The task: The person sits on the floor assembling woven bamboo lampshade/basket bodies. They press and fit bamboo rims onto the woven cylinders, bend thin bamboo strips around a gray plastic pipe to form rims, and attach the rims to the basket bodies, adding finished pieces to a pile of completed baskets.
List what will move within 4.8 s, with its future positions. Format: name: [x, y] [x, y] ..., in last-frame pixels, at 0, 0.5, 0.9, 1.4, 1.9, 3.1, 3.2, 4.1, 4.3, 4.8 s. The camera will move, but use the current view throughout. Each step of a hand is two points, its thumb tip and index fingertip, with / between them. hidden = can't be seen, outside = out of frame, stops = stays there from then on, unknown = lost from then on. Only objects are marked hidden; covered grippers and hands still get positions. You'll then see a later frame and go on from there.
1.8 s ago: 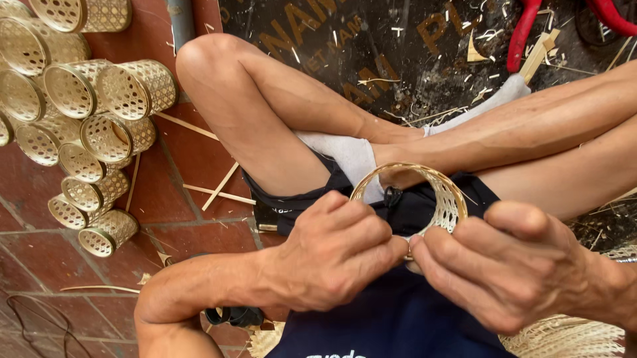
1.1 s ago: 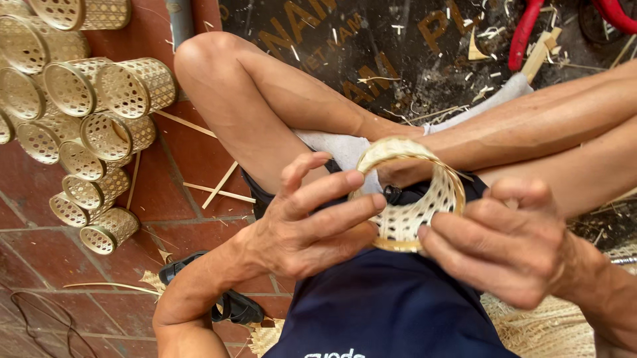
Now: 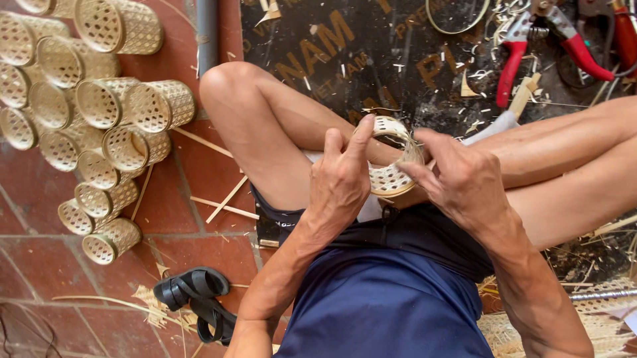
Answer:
woven bamboo cylinder with rims: [389, 159] [375, 165] [380, 164] [391, 84] [385, 84] [386, 59] [388, 60] [389, 208] [394, 230] [394, 207]
left hand: [362, 154]/[374, 123] [356, 145]/[346, 145] [370, 145]/[349, 151] [382, 60]/[366, 65] [363, 83]/[358, 71] [374, 25]/[367, 26] [370, 37]/[364, 32] [377, 219]/[366, 192] [380, 239]/[368, 212] [368, 188]/[383, 189]
right hand: [406, 158]/[414, 143] [393, 146]/[397, 135] [401, 151]/[402, 140] [414, 63]/[417, 66] [411, 71]/[412, 63] [400, 29]/[413, 30] [405, 30]/[415, 34] [414, 218]/[387, 166] [421, 235]/[385, 179] [396, 187]/[371, 125]

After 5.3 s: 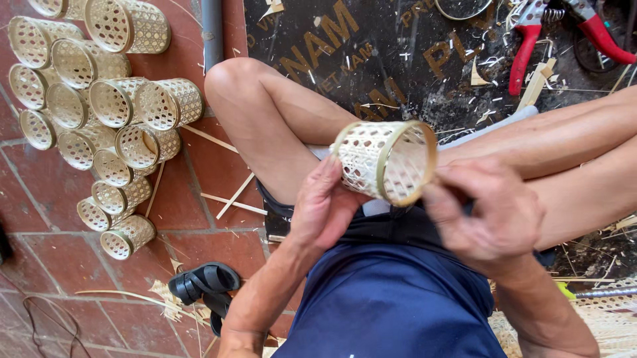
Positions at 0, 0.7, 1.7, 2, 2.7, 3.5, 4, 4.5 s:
woven bamboo cylinder with rims: [384, 162] [362, 147] [360, 138] [372, 161] [378, 160] [390, 155] [396, 151] [405, 69]
left hand: [333, 165]/[356, 144] [358, 191]/[356, 172] [328, 167]/[343, 152] [312, 163]/[336, 142] [323, 164]/[345, 144] [381, 175]/[398, 166] [395, 179]/[400, 169] [397, 108]/[404, 91]
right hand: [428, 180]/[446, 168] [398, 172]/[407, 142] [408, 167]/[407, 152] [427, 171]/[433, 142] [425, 171]/[430, 157] [429, 168]/[426, 141] [435, 176]/[438, 141] [429, 73]/[431, 57]

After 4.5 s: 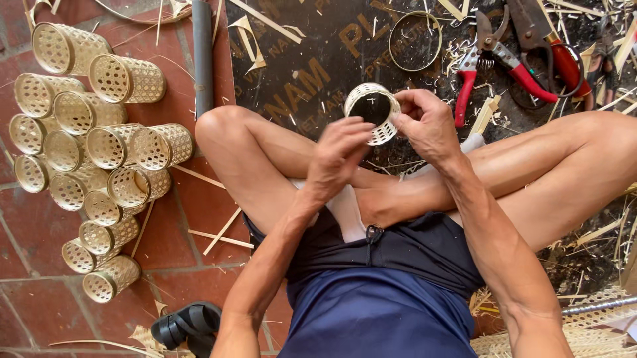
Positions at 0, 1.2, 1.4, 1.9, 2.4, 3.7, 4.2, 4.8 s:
woven bamboo cylinder with rims: [372, 112] [380, 128] [381, 128] [383, 130] [383, 132] [389, 138] [386, 141] [386, 132]
left hand: [367, 146]/[370, 132] [360, 126]/[359, 121] [372, 125]/[355, 100] [366, 110]/[377, 97] [369, 109]/[369, 108] [369, 126]/[375, 110] [370, 120]/[373, 116] [374, 107]/[375, 100]
right hand: [393, 115]/[393, 102] [394, 113]/[397, 107] [393, 125]/[403, 99] [394, 108]/[392, 101] [384, 111]/[399, 114] [391, 117]/[387, 109] [382, 120]/[383, 114] [387, 103]/[389, 102]

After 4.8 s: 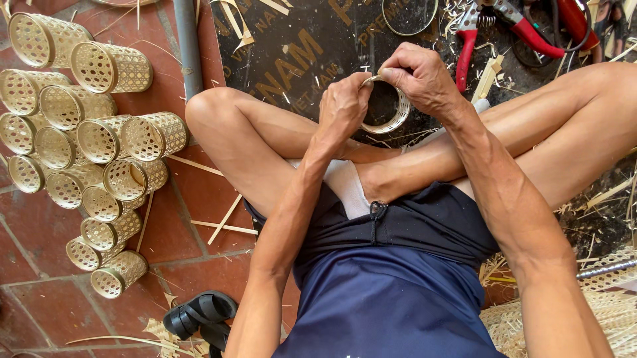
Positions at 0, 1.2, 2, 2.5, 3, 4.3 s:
woven bamboo cylinder with rims: [383, 104] [384, 98] [395, 77] [414, 101] [431, 138] [378, 99]
left hand: [369, 79]/[370, 72] [366, 105]/[360, 93] [371, 121]/[369, 106] [382, 136]/[378, 143] [399, 156]/[398, 155] [359, 105]/[354, 94]
right hand: [383, 72]/[384, 71] [408, 102]/[409, 84] [417, 102]/[432, 78] [427, 112]/[435, 97] [433, 101]/[423, 105] [404, 85]/[407, 79]

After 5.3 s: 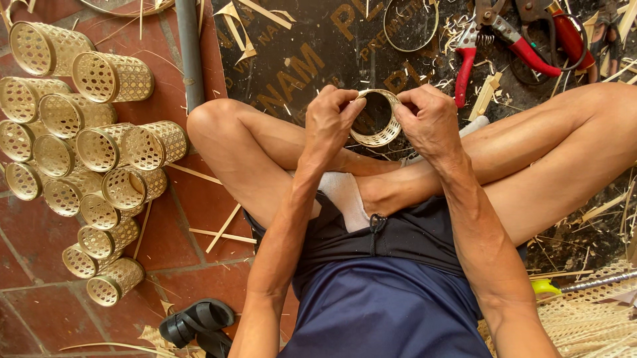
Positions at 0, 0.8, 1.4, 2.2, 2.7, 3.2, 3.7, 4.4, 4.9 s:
woven bamboo cylinder with rims: [375, 117] [376, 115] [380, 113] [378, 93] stops
left hand: [361, 101]/[355, 93] [352, 114]/[349, 98] [355, 109]/[347, 88] [342, 119]/[335, 94] [255, 97]/[251, 86] [194, 66]/[188, 56] [161, 47]/[151, 34] [143, 37]/[128, 20] [144, 35]/[126, 15]
right hand: [397, 104]/[399, 98] [392, 106]/[395, 100] [393, 89]/[396, 82] [440, 112]/[441, 97] [541, 27]/[543, 21] outside [627, 215]/[619, 213] outside outside

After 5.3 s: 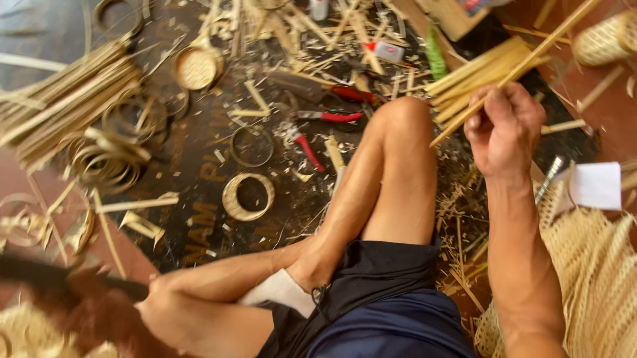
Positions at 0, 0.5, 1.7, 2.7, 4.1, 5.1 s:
gray plastic pipe: [70, 278] [249, 270] [247, 239] [290, 263] [266, 232] [334, 281]
thin yellow bamboo strip: [513, 75] [311, 141] [294, 277] [250, 221] [237, 257] [299, 306]
left hand: [94, 253]/[73, 247] [254, 263]/[228, 251] [243, 262]/[274, 236] [272, 291]/[300, 263] [284, 246]/[258, 221] [329, 288]/[346, 271]
right hand: [498, 89]/[489, 98] [336, 150]/[330, 150] [426, 264]/[408, 245] [299, 152]/[286, 167] [285, 246]/[285, 228] [321, 302]/[308, 293]

